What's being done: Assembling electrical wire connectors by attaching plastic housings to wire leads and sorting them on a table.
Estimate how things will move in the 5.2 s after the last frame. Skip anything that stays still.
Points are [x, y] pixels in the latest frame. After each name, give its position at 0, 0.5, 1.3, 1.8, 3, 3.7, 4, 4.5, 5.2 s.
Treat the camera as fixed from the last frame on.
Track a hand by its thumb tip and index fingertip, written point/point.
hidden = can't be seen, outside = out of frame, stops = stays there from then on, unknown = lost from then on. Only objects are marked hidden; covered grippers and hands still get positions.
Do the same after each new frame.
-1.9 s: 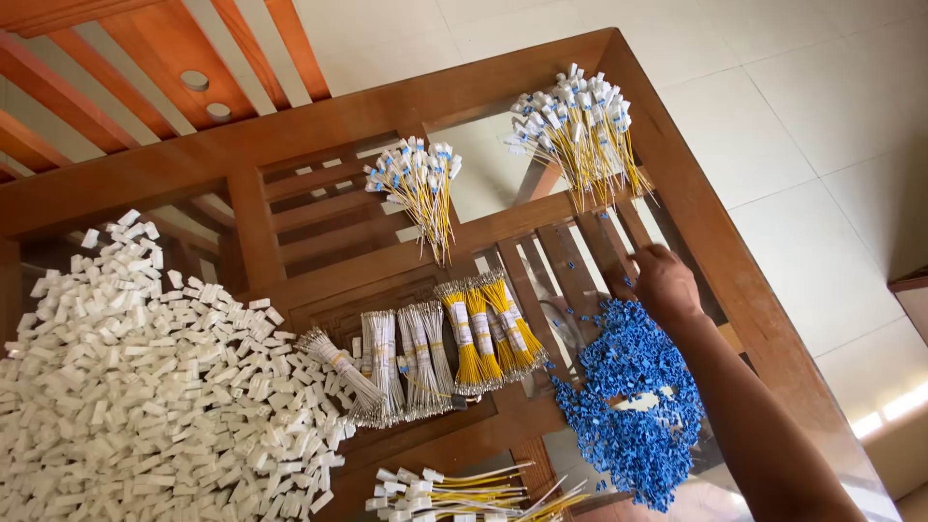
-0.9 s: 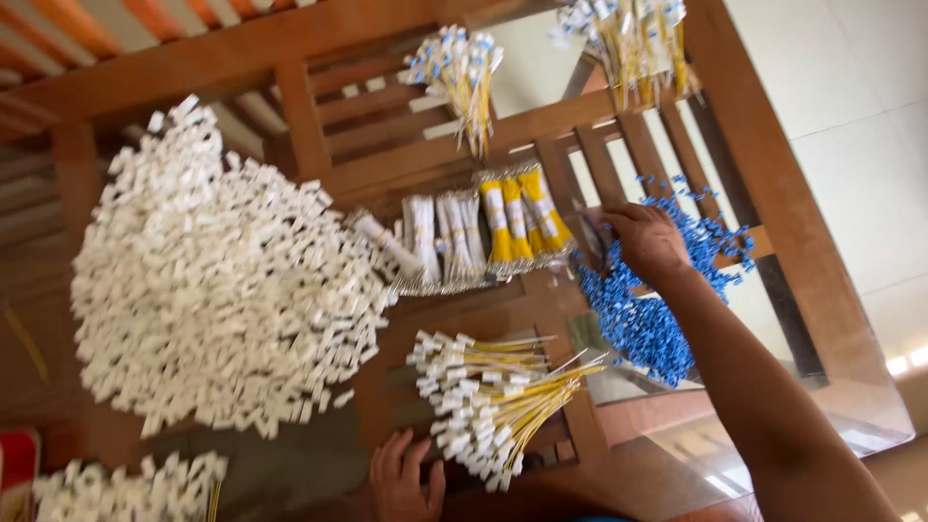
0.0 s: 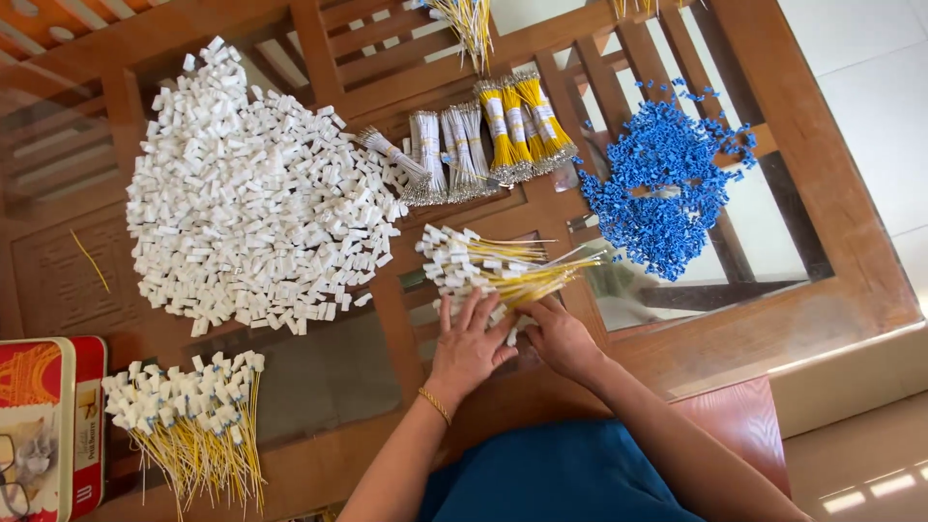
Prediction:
loose pile of wire leads with white housings: [496, 273] [489, 266] [473, 273] stops
wire lead with white housing: hidden hidden [523, 240] [521, 262] [544, 268] [528, 351] [520, 340] [509, 341] [509, 341]
wire lead with white housing: hidden hidden hidden hidden hidden hidden hidden [493, 280] [524, 278]
left hand: [518, 349]/[514, 316] [497, 261]/[498, 247] [491, 268]/[497, 249] [490, 276]/[485, 260] [516, 313]/[518, 295] [501, 367]/[505, 357] [498, 357]/[485, 346] [475, 303]/[467, 297] [511, 324]/[512, 309]
right hand: [528, 333]/[522, 315] [604, 271]/[616, 268] [615, 277]/[614, 268] [557, 287]/[559, 281] [516, 314]/[515, 294] [590, 290]/[597, 278] [605, 274]/[617, 274] [579, 295]/[574, 283] [513, 311]/[513, 305]

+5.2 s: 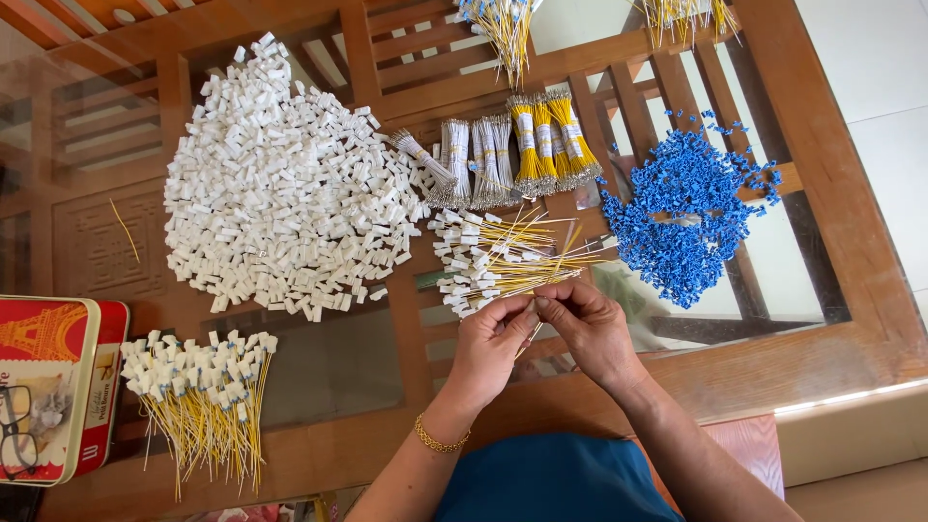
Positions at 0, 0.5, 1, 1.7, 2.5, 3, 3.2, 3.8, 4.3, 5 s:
wire lead with white housing: [555, 264] [548, 284] [537, 347] [521, 348] [521, 348] [521, 348] [521, 348] hidden hidden hidden
wire lead with white housing: hidden hidden hidden [503, 241] [516, 240] [533, 257] [531, 256] [552, 264] [550, 267] [535, 299]
left hand: [535, 316]/[536, 302] [532, 314]/[538, 303] [500, 371]/[500, 361] [491, 278]/[480, 267] [493, 282]/[496, 274] [511, 300]/[511, 292] [516, 302]/[513, 293] [533, 313]/[528, 302] [537, 317]/[530, 307] [530, 319]/[530, 310]
right hand: [539, 302]/[539, 297] [531, 321]/[528, 303] [620, 275]/[627, 270] [617, 270]/[628, 269] [612, 260]/[618, 256] [628, 255]/[636, 256] [635, 254]/[633, 249] [547, 302]/[542, 291] [545, 306]/[541, 298] [535, 326]/[529, 306]

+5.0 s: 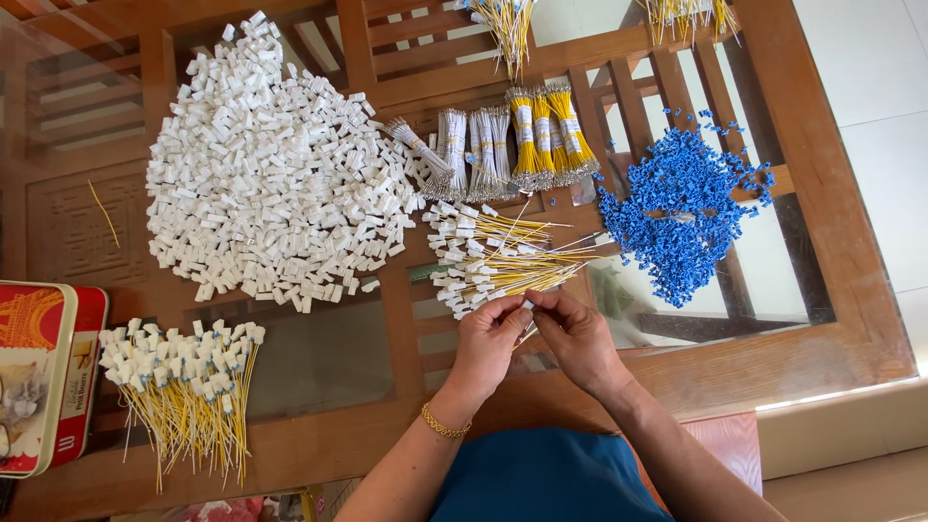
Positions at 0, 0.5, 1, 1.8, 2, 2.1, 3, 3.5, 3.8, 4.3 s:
wire lead with white housing: [534, 293] [533, 341] [514, 325] hidden hidden hidden hidden hidden hidden hidden
wire lead with white housing: hidden hidden [492, 235] [523, 234] [540, 243] [542, 244] [544, 271] [529, 325] [521, 332] hidden
left hand: [528, 313]/[529, 304] [503, 356]/[504, 347] [482, 283]/[473, 267] [502, 287]/[504, 273] [520, 303]/[519, 284] [523, 304]/[522, 286] [528, 312]/[532, 296] [498, 355]/[503, 340] [488, 360]/[490, 342] [520, 249]/[517, 248]
right hand: [533, 320]/[528, 300] [562, 301]/[555, 289] [550, 200]/[562, 199] [540, 285]/[539, 269] [529, 287]/[527, 277] [529, 287]/[527, 278] [529, 317]/[525, 292] [615, 268]/[625, 263] [616, 254]/[629, 256] [624, 263]/[634, 266]

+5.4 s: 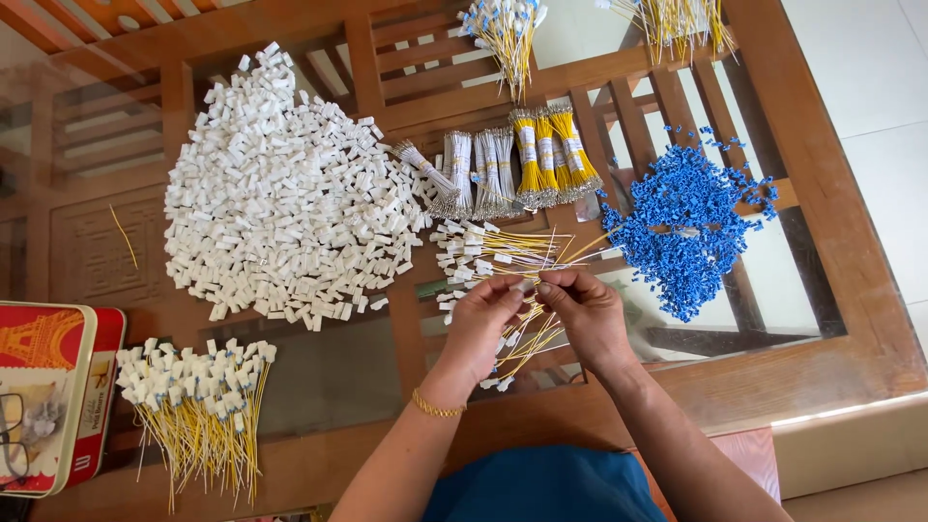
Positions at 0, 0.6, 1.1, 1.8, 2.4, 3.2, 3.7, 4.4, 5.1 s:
wire lead with white housing: [571, 258] [553, 275] [556, 299] hidden hidden hidden hidden hidden hidden
wire lead with white housing: hidden hidden hidden [535, 274] [573, 266] [559, 280] [527, 343] hidden hidden
wire lead with white housing: hidden hidden hidden hidden hidden hidden hidden [529, 297] [558, 264]
left hand: [521, 293]/[521, 277] [533, 317]/[539, 299] [517, 332]/[530, 319] [516, 304]/[510, 294] [537, 309]/[539, 300] [537, 311]/[541, 302] [507, 360]/[506, 353] [506, 315]/[502, 311] [525, 320]/[538, 311]
right hand: [536, 288]/[543, 278] [542, 308]/[538, 293] [576, 306]/[574, 290] [621, 281]/[635, 284] [537, 310]/[547, 299] [542, 326]/[541, 294] [635, 310]/[647, 301] [608, 306]/[604, 297] [536, 314]/[536, 303]

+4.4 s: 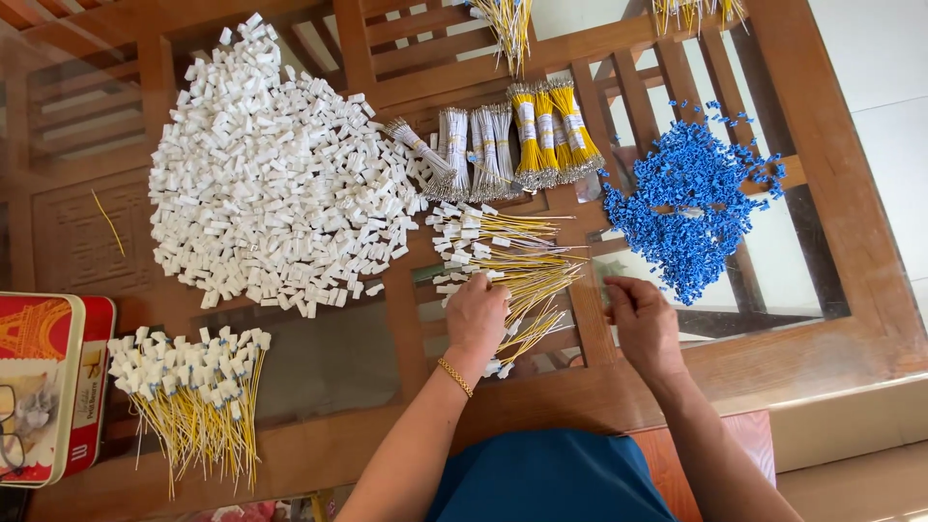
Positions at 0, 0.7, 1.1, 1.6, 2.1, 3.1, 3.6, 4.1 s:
wire lead with white housing: [529, 281] [559, 248] [557, 268] [545, 322] hidden hidden hidden hidden
wire lead with white housing: hidden hidden hidden hidden [532, 297] [554, 295] [545, 277] [563, 267]
left hand: [506, 300]/[501, 297] [525, 307]/[538, 297] [530, 316]/[542, 299] [512, 352]/[519, 336] [501, 333]/[499, 317] [493, 314]/[499, 304] [511, 329]/[512, 309] [532, 323]/[529, 312]
right hand: [610, 290]/[606, 282] [536, 300]/[536, 289] [534, 314]/[529, 292] [619, 298]/[621, 284] [648, 273]/[658, 270] [637, 277]/[646, 280] [633, 274]/[641, 273] [530, 329]/[542, 318]

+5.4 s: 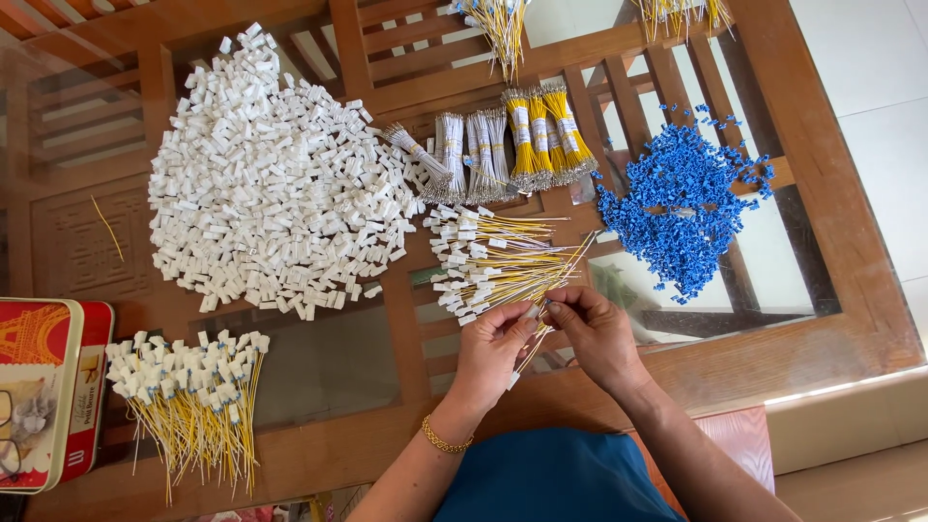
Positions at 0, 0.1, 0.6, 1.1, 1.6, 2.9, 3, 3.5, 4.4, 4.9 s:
wire lead with white housing: [567, 268] [566, 269] [548, 290] [556, 298] [526, 344] hidden hidden hidden hidden hidden
wire lead with white housing: hidden hidden hidden hidden hidden [517, 280] [519, 286] [570, 263] [567, 290] [539, 340]
left hand: [536, 322]/[532, 305] [536, 323]/[532, 307] [531, 324]/[530, 309] [528, 334]/[530, 322] [500, 377]/[502, 357] [503, 310]/[501, 307] [510, 321]/[500, 312] [533, 307]/[530, 300] [535, 336]/[540, 321] [502, 355]/[499, 338]
right hand: [544, 307]/[546, 297] [543, 309]/[543, 301] [535, 331]/[531, 313] [547, 340]/[538, 312] [646, 292]/[652, 284] [555, 359]/[538, 345] [550, 350]/[537, 343] [556, 305]/[549, 290] [538, 343]/[530, 324] [654, 292]/[670, 293]

